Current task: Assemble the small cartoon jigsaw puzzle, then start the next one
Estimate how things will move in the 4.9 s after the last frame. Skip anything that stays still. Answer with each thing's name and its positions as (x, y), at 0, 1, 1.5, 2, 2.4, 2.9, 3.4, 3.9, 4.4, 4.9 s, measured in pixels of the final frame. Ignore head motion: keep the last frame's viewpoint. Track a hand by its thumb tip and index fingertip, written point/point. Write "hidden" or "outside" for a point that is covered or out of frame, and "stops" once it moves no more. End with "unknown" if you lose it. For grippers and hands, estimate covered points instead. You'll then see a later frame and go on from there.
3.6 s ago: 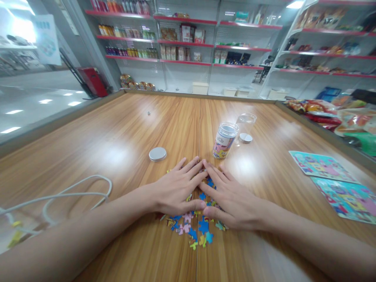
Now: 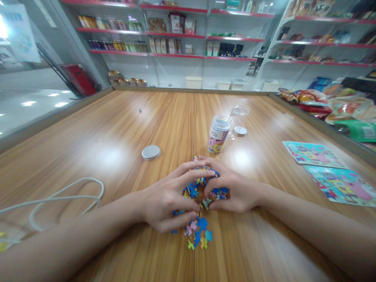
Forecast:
left hand: (193, 216)/(200, 213) (195, 216)/(210, 207) (196, 215)/(206, 206) (197, 216)/(214, 208) (194, 209)/(205, 206) (196, 203)/(200, 203) (196, 204)/(198, 205) (194, 204)/(199, 203) (195, 211)/(208, 201) (196, 210)/(208, 200)
right hand: (210, 211)/(208, 201) (210, 216)/(207, 201) (209, 217)/(211, 201) (210, 209)/(208, 200) (210, 213)/(209, 200) (208, 207)/(210, 200) (218, 195)/(202, 202) (221, 188)/(207, 194) (221, 202)/(216, 191) (217, 212)/(214, 195)

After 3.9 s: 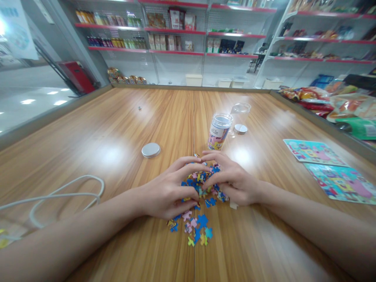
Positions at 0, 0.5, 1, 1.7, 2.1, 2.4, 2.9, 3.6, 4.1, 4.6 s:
left hand: (194, 201)/(199, 200) (195, 209)/(208, 198) (196, 208)/(208, 198) (194, 204)/(206, 201) (194, 204)/(204, 200) (193, 205)/(204, 204) (192, 207)/(207, 205) (192, 208)/(205, 207) (197, 208)/(210, 194) (199, 218)/(216, 185)
right hand: (221, 186)/(207, 191) (221, 199)/(216, 189) (217, 209)/(215, 193) (214, 202)/(213, 194) (213, 199)/(208, 190) (213, 199)/(208, 190) (215, 197)/(208, 193) (212, 187)/(210, 185) (231, 187)/(226, 177) (237, 185)/(234, 181)

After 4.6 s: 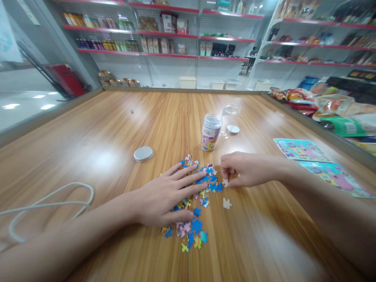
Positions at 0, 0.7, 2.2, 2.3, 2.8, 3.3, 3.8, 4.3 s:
left hand: (193, 221)/(210, 186) (193, 218)/(209, 186) (192, 218)/(208, 188) (191, 218)/(208, 188) (191, 217)/(205, 182) (186, 179)/(191, 159) (191, 198)/(194, 160) (188, 189)/(193, 159)
right hand: (230, 185)/(228, 181) (215, 172)/(211, 173) (212, 176)/(213, 173) (212, 173)/(214, 172) (214, 173)/(201, 176) (203, 181)/(193, 163) (196, 195)/(188, 167) (203, 199)/(190, 199)

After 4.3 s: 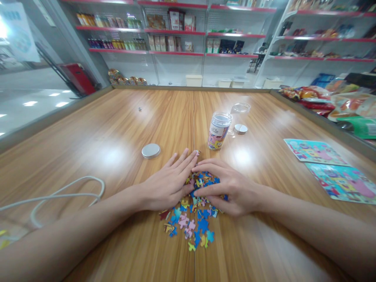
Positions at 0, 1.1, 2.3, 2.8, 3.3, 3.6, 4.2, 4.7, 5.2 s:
left hand: (195, 187)/(200, 158) (192, 182)/(201, 160) (193, 190)/(201, 163) (189, 193)/(202, 163) (187, 189)/(200, 161) (184, 188)/(200, 161) (186, 188)/(200, 161) (188, 198)/(195, 187) (185, 187)/(192, 183)
right hand: (210, 198)/(197, 197) (208, 195)/(197, 195) (215, 201)/(203, 205) (217, 196)/(203, 200) (212, 194)/(202, 199) (210, 194)/(203, 199) (210, 194)/(204, 199) (210, 194)/(205, 200) (211, 194)/(207, 200)

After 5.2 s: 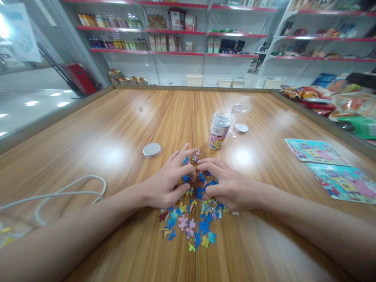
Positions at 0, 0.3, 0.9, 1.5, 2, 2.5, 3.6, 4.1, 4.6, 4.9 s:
left hand: (186, 186)/(193, 182) (185, 179)/(189, 172) (192, 174)/(195, 154) (198, 185)/(200, 154) (198, 186)/(199, 155) (196, 186)/(202, 161) (196, 192)/(208, 170) (198, 193)/(208, 169) (197, 198)/(214, 181) (197, 197)/(211, 179)
right hand: (212, 193)/(208, 199) (211, 186)/(196, 182) (204, 191)/(195, 163) (207, 179)/(200, 155) (210, 175)/(201, 155) (214, 176)/(200, 164) (214, 171)/(209, 170) (216, 171)/(213, 170) (215, 172)/(212, 170) (216, 169)/(211, 166)

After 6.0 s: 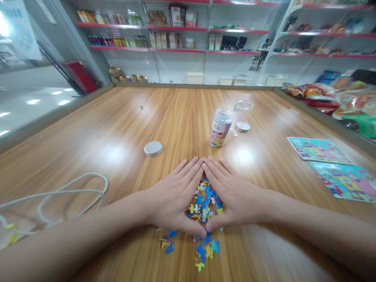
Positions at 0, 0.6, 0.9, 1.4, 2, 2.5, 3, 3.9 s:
plastic jar with cartoon label: (221, 128) (221, 128) (221, 128) (221, 128) (221, 128) (221, 128) (206, 150) (207, 162)
left hand: (203, 237)/(208, 168) (205, 207)/(209, 167) (203, 204)/(209, 167) (207, 205)/(208, 166) (182, 158)/(188, 159) (188, 168)/(196, 173) (194, 166)/(197, 142) (184, 157)/(191, 155)
right hand: (207, 234)/(201, 165) (206, 209)/(201, 166) (209, 217)/(201, 164) (206, 211)/(200, 165) (229, 147)/(238, 149) (222, 146)/(232, 133) (214, 162)/(210, 140) (218, 175)/(208, 150)

